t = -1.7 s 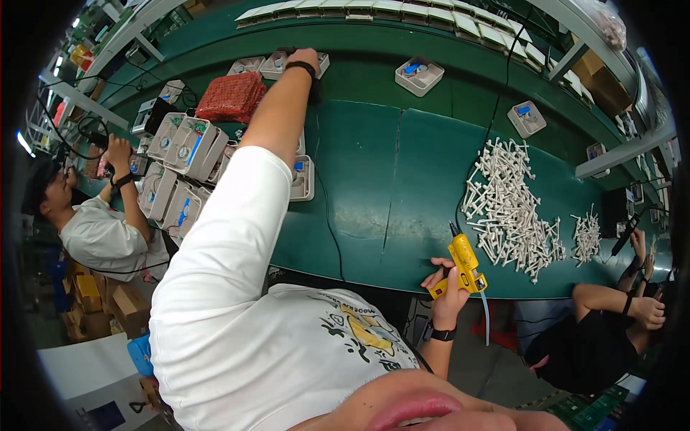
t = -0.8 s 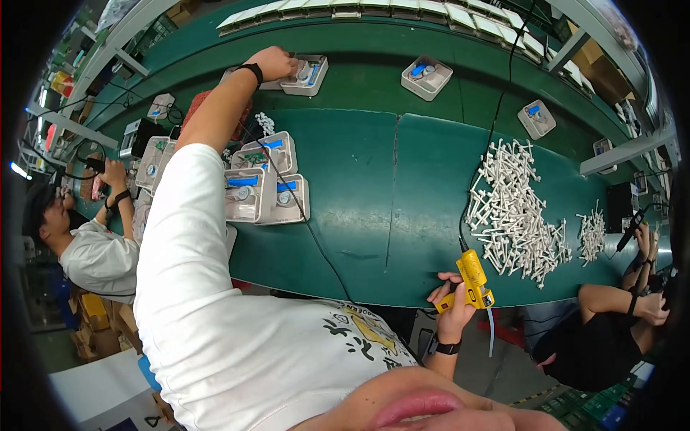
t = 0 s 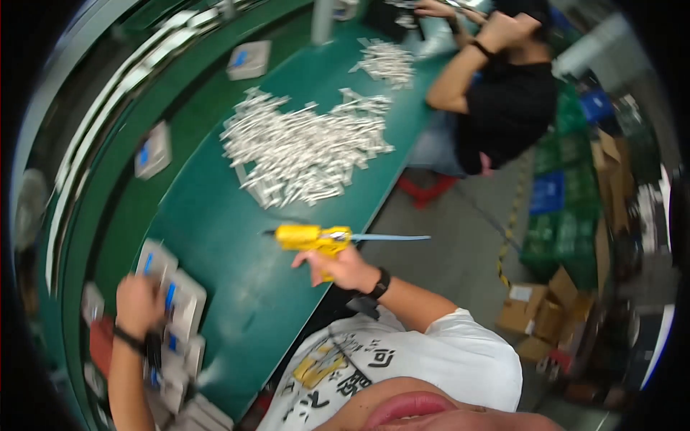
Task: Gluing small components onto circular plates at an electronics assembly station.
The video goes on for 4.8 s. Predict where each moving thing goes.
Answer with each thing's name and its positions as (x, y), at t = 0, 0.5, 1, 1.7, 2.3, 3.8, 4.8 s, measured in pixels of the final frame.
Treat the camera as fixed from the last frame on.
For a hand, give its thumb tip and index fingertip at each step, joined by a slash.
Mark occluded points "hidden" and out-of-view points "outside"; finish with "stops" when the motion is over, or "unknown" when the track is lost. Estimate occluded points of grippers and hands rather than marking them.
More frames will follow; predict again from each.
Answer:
yellow hot glue gun: (314, 239) (321, 242) (323, 239) (327, 222) (329, 221) (327, 218) (308, 274)
beige housing with blue battery: (156, 264) (160, 276) (157, 281) stops
beige housing with blue battery: (93, 303) (93, 303) (93, 303) (153, 264) (164, 322) stops
beige housing with blue battery: hidden hidden hidden (92, 319) hidden (263, 334) (255, 330)
left hand: (160, 290)/(155, 293) (170, 299)/(165, 299) (190, 393)/(131, 338) (167, 309)/(123, 267) (109, 261)/(105, 259) (259, 316)/(255, 310) (236, 327)/(229, 324)
right hand: (313, 253)/(300, 245) (318, 258)/(303, 246) (324, 250)/(310, 247) (329, 235)/(318, 239) (330, 233)/(318, 238) (330, 230)/(317, 236) (311, 288)/(304, 288)

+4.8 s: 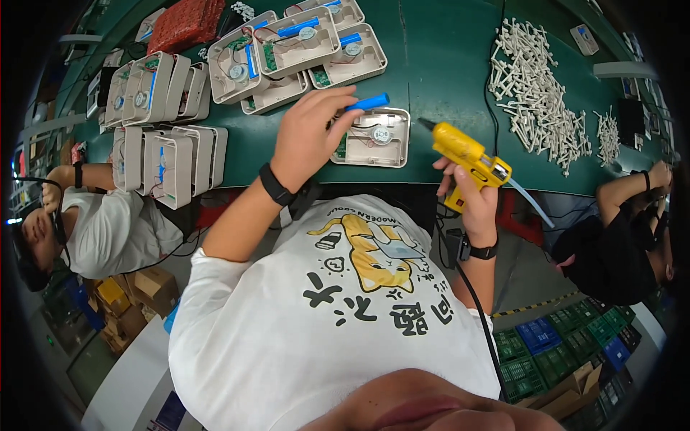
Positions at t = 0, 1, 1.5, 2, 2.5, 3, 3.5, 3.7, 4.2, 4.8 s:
yellow hot glue gun: (468, 154) (442, 139) (443, 143) (448, 148) (454, 137) (455, 145) (454, 147) (423, 144) (413, 133) (515, 161)
beige housing with blue battery: (371, 137) (370, 135) (370, 135) (375, 136) (381, 138) (380, 138) (379, 138) (377, 136) (375, 135) (456, 85)
left hand: (359, 116)/(355, 107) (352, 103)/(351, 93) (357, 121)/(355, 111) (363, 124)/(361, 111) (374, 121)/(384, 107) (374, 121)/(386, 109) (370, 124)/(385, 109) (358, 131)/(382, 109) (355, 132)/(380, 108) (418, 89)/(424, 65)
right hand: (458, 165)/(448, 158) (427, 151)/(427, 148) (431, 154)/(433, 152) (437, 160)/(438, 152) (441, 148)/(441, 143) (440, 155)/(444, 150) (435, 159)/(440, 152) (413, 160)/(416, 152) (404, 152)/(409, 142) (505, 164)/(492, 159)

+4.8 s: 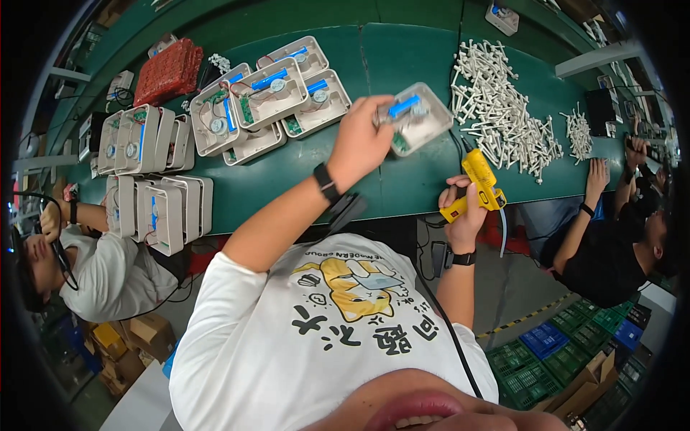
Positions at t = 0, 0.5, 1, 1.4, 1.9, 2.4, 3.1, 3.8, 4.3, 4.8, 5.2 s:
yellow hot glue gun: (482, 179) (477, 177) (476, 175) (478, 171) (476, 173) (401, 190) (436, 200) (446, 200) (442, 192) (434, 191) (431, 202)
beige housing with blue battery: (270, 93) (270, 93) (293, 107) (366, 198) (368, 200) (369, 196) (371, 198) (382, 191) (390, 185) (370, 187) (370, 188)
beige housing with blue battery: (414, 119) (502, 12) stops
left hand: (381, 127)/(385, 103) (339, 105)/(342, 84) (302, 149)/(293, 147) (358, 204)/(353, 200) (361, 186)/(353, 182) (343, 166)/(337, 156) (360, 178)/(367, 164) (371, 181)/(361, 177) (377, 170)/(377, 167) (366, 173)/(369, 164) (364, 172)/(367, 163)
right hand: (473, 183)/(459, 182) (468, 184)/(456, 181) (469, 180)/(457, 176) (470, 176)/(456, 174) (468, 181)/(454, 178) (393, 205)/(394, 196) (423, 211)/(425, 205) (435, 212)/(431, 205) (432, 205)/(425, 203) (420, 202)/(421, 197) (420, 212)/(419, 209)

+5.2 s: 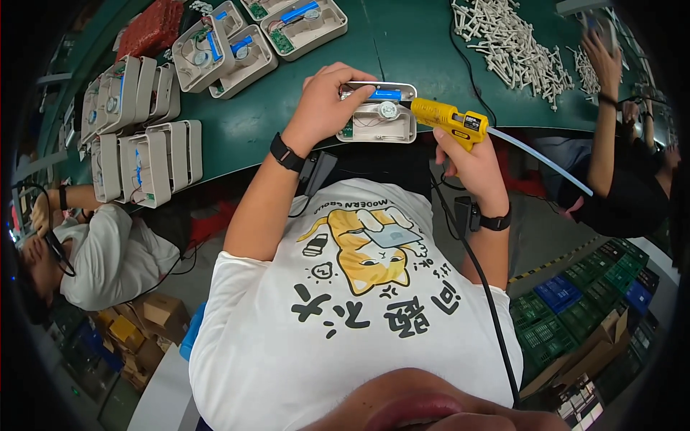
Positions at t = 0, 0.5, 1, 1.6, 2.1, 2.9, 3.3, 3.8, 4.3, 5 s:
yellow hot glue gun: (448, 119) (429, 113) (426, 102) (472, 72) (493, 80) (487, 90) (471, 95) (474, 96) (471, 92) (488, 85)
beige housing with blue battery: (377, 112) (381, 116) (386, 114) (393, 101) (392, 58) outside outside outside outside hidden
beige housing with blue battery: hidden hidden hidden outside outside outside outside (343, 93) (361, 93) (377, 83)
left hand: (369, 90)/(372, 82) (353, 100)/(373, 82) (352, 103)/(376, 77) (351, 103)/(350, 87) (356, 44)/(362, 31) outside outside (327, 109)/(316, 87) (346, 84)/(341, 74) (360, 81)/(358, 69)
right hand: (437, 128)/(434, 128) (423, 122)/(419, 123) (413, 117)/(412, 125) (467, 80)/(454, 83) (490, 86)/(470, 82) (473, 94)/(455, 90) (459, 96)/(446, 90) (457, 97)/(448, 91) (454, 96)/(446, 89) (471, 93)/(458, 89)

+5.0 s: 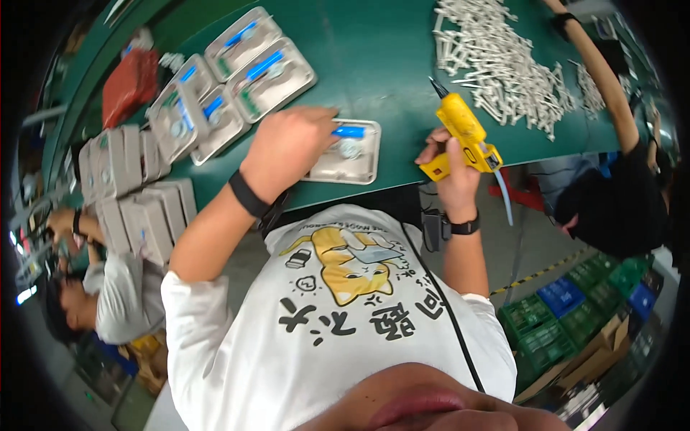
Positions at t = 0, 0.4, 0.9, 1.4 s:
yellow hot glue gun: (466, 130) (381, 145) (371, 145) (415, 150)
beige housing with blue battery: (341, 151) (328, 157) (325, 162) (317, 168)
left hand: (328, 140)/(326, 126) (298, 125)/(292, 116) (303, 125)/(298, 112) (321, 139)/(322, 121)
right hand: (446, 141)/(433, 136) (376, 162)/(374, 151) (364, 165)/(368, 154) (397, 162)/(401, 155)

